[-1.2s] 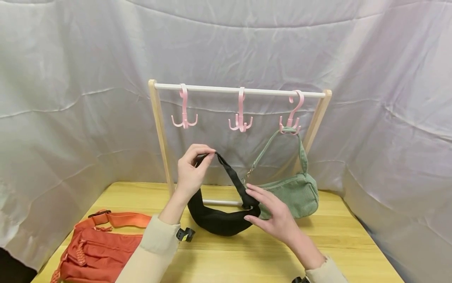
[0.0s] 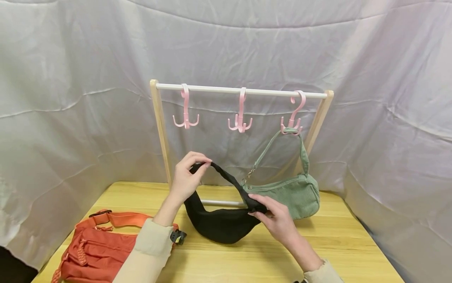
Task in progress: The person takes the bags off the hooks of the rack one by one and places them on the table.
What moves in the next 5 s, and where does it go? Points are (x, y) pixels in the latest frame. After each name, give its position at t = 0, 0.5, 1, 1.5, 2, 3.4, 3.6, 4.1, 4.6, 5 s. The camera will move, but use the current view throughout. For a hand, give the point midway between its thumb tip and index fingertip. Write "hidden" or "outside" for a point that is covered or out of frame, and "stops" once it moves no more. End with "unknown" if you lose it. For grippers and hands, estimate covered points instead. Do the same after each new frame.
black crescent bag: (224, 224) (226, 236) (228, 239) (235, 239) (237, 240) (234, 241) (233, 242) (230, 245) (229, 247) (227, 250)
left hand: (211, 163) (208, 172) (209, 181) (209, 184) (205, 186) (195, 196) (193, 197) (192, 201) (190, 205) (185, 210)
right hand: (252, 205) (256, 201) (259, 203) (264, 203) (271, 200) (276, 202) (276, 203) (270, 209) (267, 211) (262, 212)

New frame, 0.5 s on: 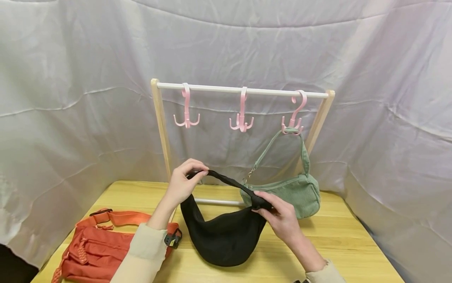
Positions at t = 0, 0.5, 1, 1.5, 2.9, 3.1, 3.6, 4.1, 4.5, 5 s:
black crescent bag: (226, 236) (229, 239) (236, 238) (237, 239) (235, 241) (233, 242) (230, 245) (230, 247) (227, 249) (226, 251)
left hand: (209, 171) (209, 180) (209, 184) (205, 185) (195, 195) (194, 196) (192, 201) (190, 205) (185, 209) (190, 219)
right hand: (257, 201) (260, 202) (264, 203) (272, 200) (277, 202) (276, 203) (271, 208) (267, 211) (262, 212) (257, 216)

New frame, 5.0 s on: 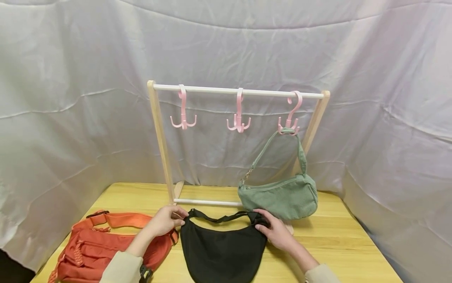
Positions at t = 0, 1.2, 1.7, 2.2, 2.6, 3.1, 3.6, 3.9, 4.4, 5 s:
left hand: (188, 220) (189, 223) (199, 212) (211, 197) (222, 188) (238, 168) (248, 159) (252, 152) (257, 144) (264, 140)
right hand: (255, 217) (261, 221) (266, 217) (274, 208) (282, 198) (296, 183) (308, 164) (311, 156) (314, 136) (310, 115)

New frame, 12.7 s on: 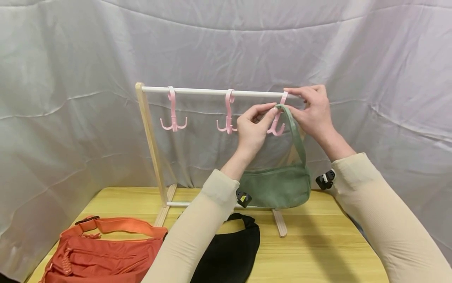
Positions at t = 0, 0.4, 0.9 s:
green shoulder bag: (273, 188) (275, 203) (266, 206)
left hand: (277, 107) (274, 112) (269, 120)

